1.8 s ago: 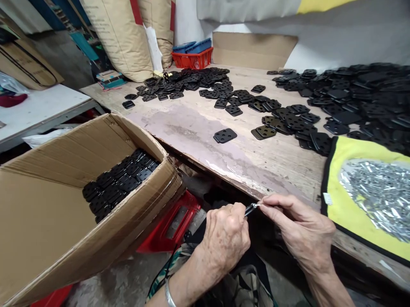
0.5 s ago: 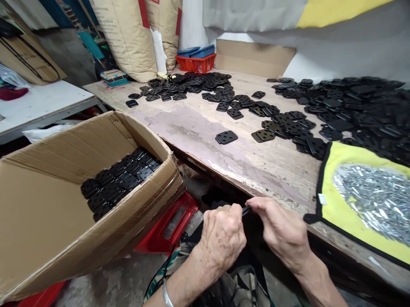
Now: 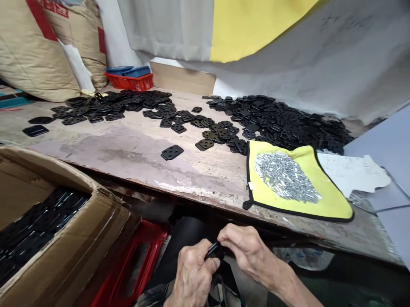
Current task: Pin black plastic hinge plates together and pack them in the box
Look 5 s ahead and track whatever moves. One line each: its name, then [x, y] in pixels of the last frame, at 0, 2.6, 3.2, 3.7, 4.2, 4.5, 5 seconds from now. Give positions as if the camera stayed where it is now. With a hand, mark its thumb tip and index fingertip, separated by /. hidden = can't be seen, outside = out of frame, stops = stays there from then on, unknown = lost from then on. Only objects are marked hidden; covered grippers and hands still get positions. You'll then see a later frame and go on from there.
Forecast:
black plastic hinge plate pair: [213, 250] [206, 228] [198, 235] [171, 240] [169, 237] [172, 235] [165, 242]
small metal pin: hidden hidden [232, 201] [183, 217] [182, 216] [182, 217] [175, 217]
left hand: [213, 260]/[211, 266] [211, 217]/[202, 213] [200, 224]/[196, 219] [171, 231]/[169, 225] [170, 228]/[167, 222] [175, 233]/[172, 223] [167, 230]/[165, 225]
right hand: [226, 238]/[223, 252] [291, 178]/[290, 182] [230, 203]/[234, 203] [181, 219]/[187, 217] [180, 216]/[186, 212] [185, 218]/[188, 217] [175, 214]/[180, 220]

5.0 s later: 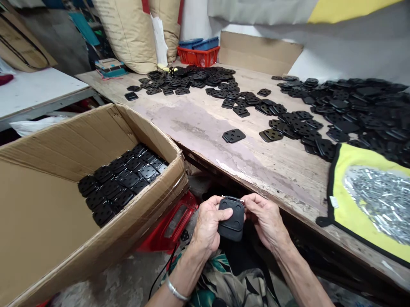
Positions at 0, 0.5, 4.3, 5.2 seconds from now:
black plastic hinge plate pair: [231, 218] [196, 211] hidden hidden
black plastic hinge plate pair: [234, 136] [234, 136] [253, 156] [257, 163]
left hand: [238, 210]/[229, 203] [194, 200]/[188, 195] [252, 155]/[251, 147] [272, 163]/[263, 159]
right hand: [244, 198]/[244, 205] [197, 208]/[206, 211] unknown

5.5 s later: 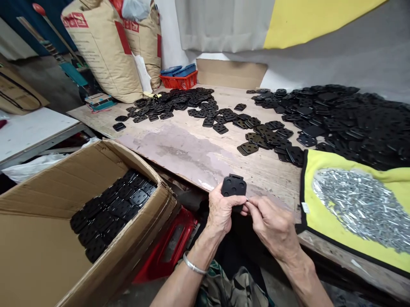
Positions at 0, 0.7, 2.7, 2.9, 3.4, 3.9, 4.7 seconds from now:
black plastic hinge plate pair: [234, 191] [231, 214] [233, 227] [223, 222] [206, 226] [207, 228] [214, 233]
small metal pin: [247, 200] [238, 208] hidden hidden hidden hidden hidden
small metal pin: hidden hidden hidden [277, 212] [222, 212] [218, 211] [225, 220]
left hand: [248, 198]/[237, 190] [227, 224]/[235, 219] [242, 225]/[226, 204] [230, 222]/[215, 202] [209, 227]/[201, 204] [208, 227]/[204, 205] [213, 233]/[212, 210]
right hand: [251, 203]/[244, 206] [245, 206]/[242, 207] [346, 187]/[352, 198] [281, 205]/[282, 211] [220, 206]/[225, 213] [219, 210]/[219, 211] [223, 221]/[231, 211]

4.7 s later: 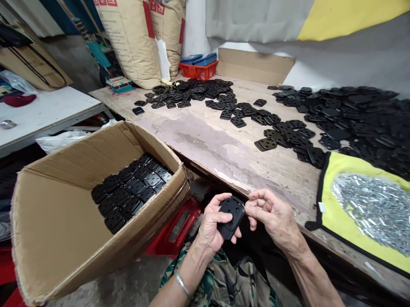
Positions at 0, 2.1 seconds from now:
black plastic hinge plate pair: [231, 217] [140, 191]
left hand: [231, 217]/[230, 197] [140, 187]/[129, 174]
right hand: [244, 206]/[250, 199] [139, 192]/[158, 188]

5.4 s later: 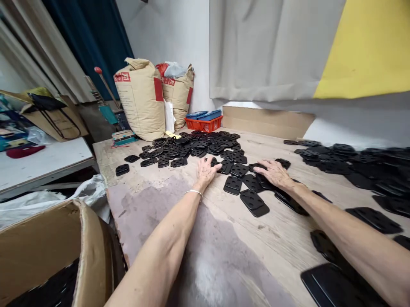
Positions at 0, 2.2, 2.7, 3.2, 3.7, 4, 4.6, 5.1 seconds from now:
bunch of black hinge plates: [269, 185] [284, 246] [279, 245] outside outside stops
left hand: [220, 164]/[214, 156] [260, 217]/[242, 189] [262, 219]/[246, 192] [278, 243]/[261, 206] [242, 231]/[231, 207] [240, 266]/[232, 243] unknown

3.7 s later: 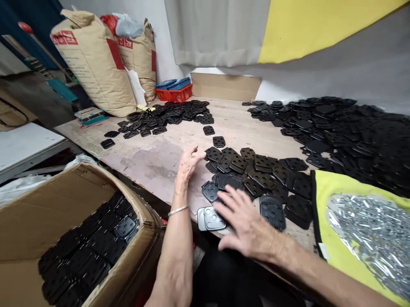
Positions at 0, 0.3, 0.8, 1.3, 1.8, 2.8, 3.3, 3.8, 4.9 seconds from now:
black plastic hinge plate pair: [211, 219] [209, 223] [231, 266] hidden hidden outside [254, 286] [256, 288] [250, 289]
left hand: [205, 152]/[199, 145] [203, 162]/[200, 157] [241, 270]/[241, 265] [210, 258]/[214, 265] [249, 283]/[244, 280] outside outside outside outside/[268, 304]
right hand: [216, 229]/[214, 198] [209, 235]/[206, 213] [233, 288]/[226, 257] [222, 306]/[212, 288] outside outside [380, 245]/[373, 243] [401, 249]/[393, 247] [273, 302]/[262, 277]

